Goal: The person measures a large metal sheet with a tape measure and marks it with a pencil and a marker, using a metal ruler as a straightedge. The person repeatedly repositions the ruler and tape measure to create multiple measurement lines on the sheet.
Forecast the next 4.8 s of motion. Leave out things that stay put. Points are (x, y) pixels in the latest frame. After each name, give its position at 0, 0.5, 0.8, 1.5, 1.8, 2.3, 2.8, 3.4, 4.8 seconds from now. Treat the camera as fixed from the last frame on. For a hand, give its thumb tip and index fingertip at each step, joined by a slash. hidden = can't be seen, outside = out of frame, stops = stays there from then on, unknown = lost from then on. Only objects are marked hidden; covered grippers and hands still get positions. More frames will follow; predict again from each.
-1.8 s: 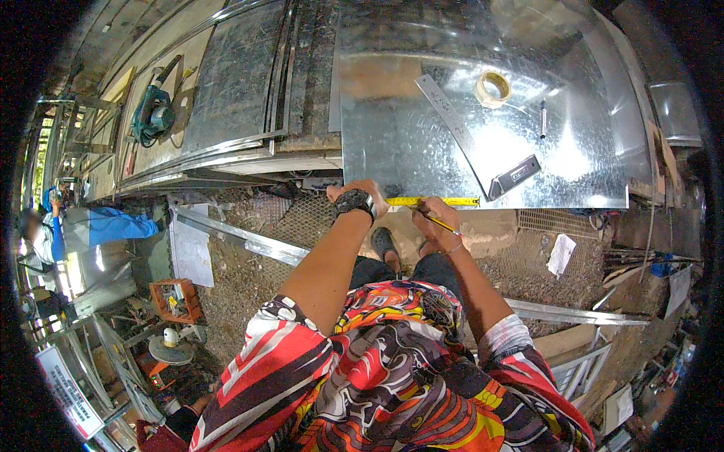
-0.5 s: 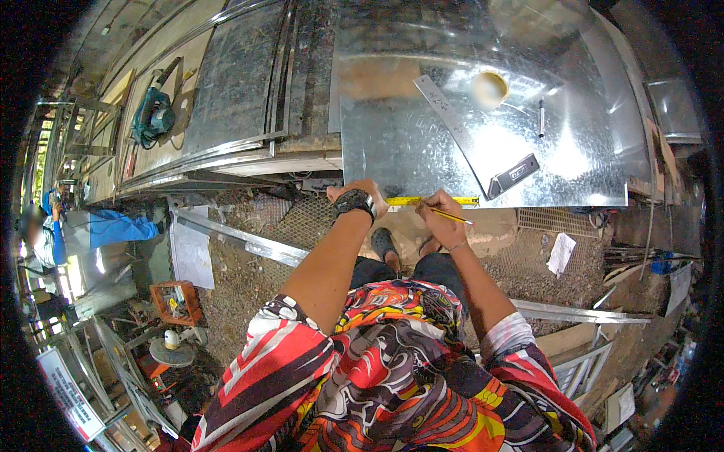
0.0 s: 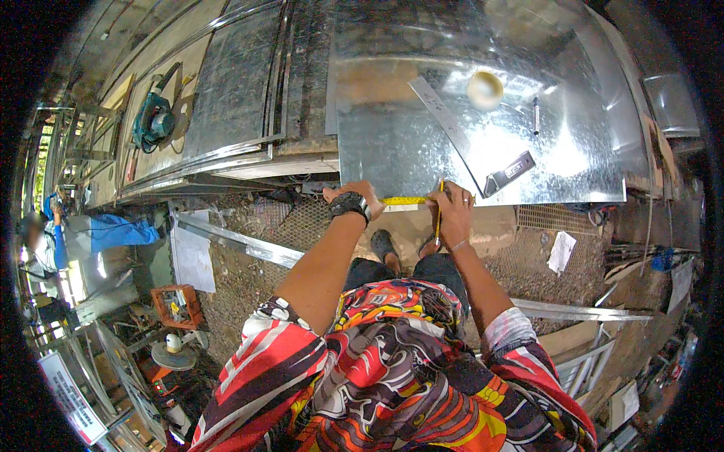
yellow pencil: (439, 215) (448, 210) (450, 207) (449, 207) (452, 206) (452, 206) (451, 208) (457, 209) (459, 214)
right hand: (432, 203)/(435, 194) (441, 200)/(443, 193) (446, 199)/(446, 194) (448, 198)/(447, 193) (450, 199)/(448, 194) (448, 200)/(446, 194) (447, 202)/(446, 193) (449, 196)/(449, 189) (436, 211)/(446, 212)

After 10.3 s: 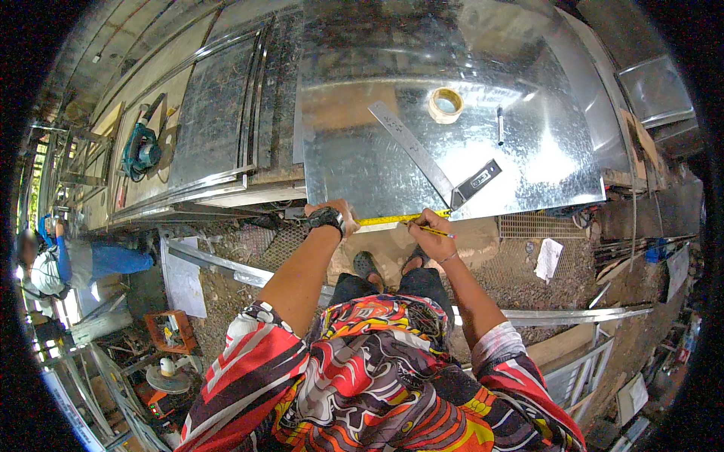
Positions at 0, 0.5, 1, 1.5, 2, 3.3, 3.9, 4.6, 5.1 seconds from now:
yellow and black tape measure: (370, 221) (370, 221) (364, 228) (495, 175) (540, 154) (546, 148) stops
yellow pencil: (431, 229) (431, 229) (492, 227) (513, 198) (537, 160) (404, 260) (390, 259) (381, 258) (409, 259)
metal try square ruler with black handle: (423, 159) (423, 159) (423, 159) (423, 159) (421, 160) (380, 189) (378, 184) stops
left hand: (353, 227)/(348, 219) (352, 228)/(346, 220) (358, 230)/(340, 228) (494, 159)/(467, 158) (475, 190)/(461, 174) (322, 270)/(320, 227) (360, 259)/(385, 218) stops
right hand: (412, 227)/(420, 230) (412, 227)/(420, 229) (485, 206)/(470, 207) (499, 190)/(504, 175) (548, 148)/(547, 145) (391, 244)/(390, 246) (383, 244)/(379, 244) (381, 240)/(376, 239) (408, 261)/(406, 261)

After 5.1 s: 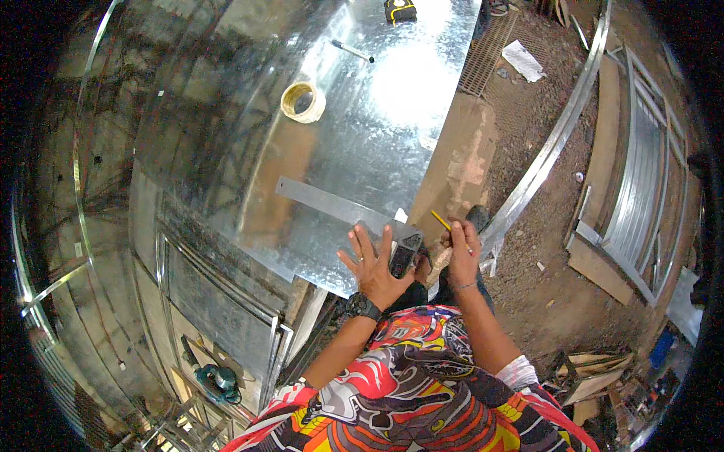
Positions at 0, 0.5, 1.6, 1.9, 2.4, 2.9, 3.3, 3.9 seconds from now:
yellow pencil: (445, 224) (436, 230) (464, 236) (462, 252) (465, 247) (435, 239) stops
right hand: (445, 227)/(445, 226) (440, 230)/(447, 229) (466, 235)/(471, 236) (463, 251)/(467, 252) (465, 245)/(469, 246) (436, 242)/(436, 238) (433, 238)/(432, 235) (433, 236)/(433, 235)

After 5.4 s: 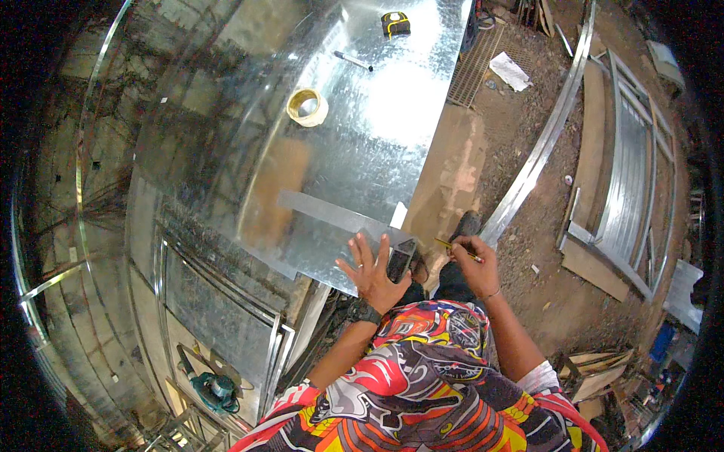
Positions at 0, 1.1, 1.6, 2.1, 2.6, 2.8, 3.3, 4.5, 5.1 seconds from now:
yellow pencil: (457, 250) (427, 232) (424, 229) (444, 255) (426, 272) hidden hidden hidden (427, 270)
metal try square ruler with black handle: (347, 220) hidden hidden (348, 215) (345, 236) (344, 236) (343, 236) (344, 235) hidden
right hand: (457, 247)/(456, 246) (426, 233)/(425, 231) (427, 231)/(427, 230) (442, 240)/(437, 241) (406, 264)/(406, 272) (405, 266)/(405, 272) (407, 265)/(406, 270) (408, 263)/(408, 270) (429, 258)/(424, 259)

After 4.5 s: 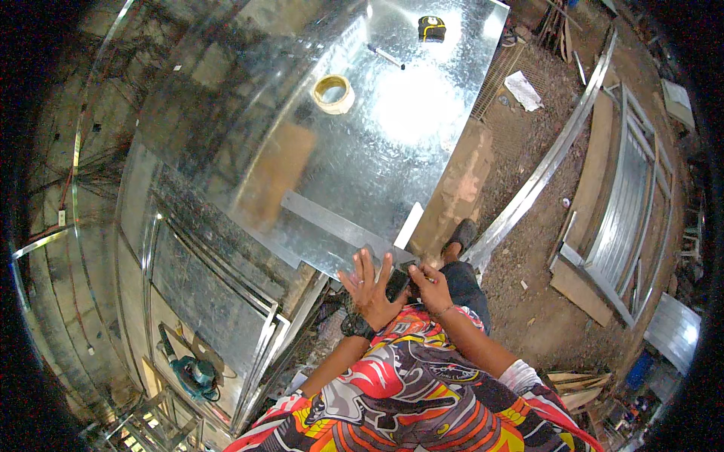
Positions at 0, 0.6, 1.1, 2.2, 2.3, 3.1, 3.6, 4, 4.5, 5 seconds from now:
yellow pencil: hidden (428, 277) (427, 260) (493, 222) (497, 192) (377, 144) (361, 210) stops
metal try square ruler with black handle: (350, 233) hidden hidden (357, 229) (357, 232) (384, 254) (377, 224) stops
right hand: (411, 268)/(409, 275) (432, 265)/(426, 265) (426, 263)/(420, 255) (490, 220)/(485, 214) (496, 192)/(490, 189) (375, 151)/(364, 153) (374, 206)/(356, 217) stops

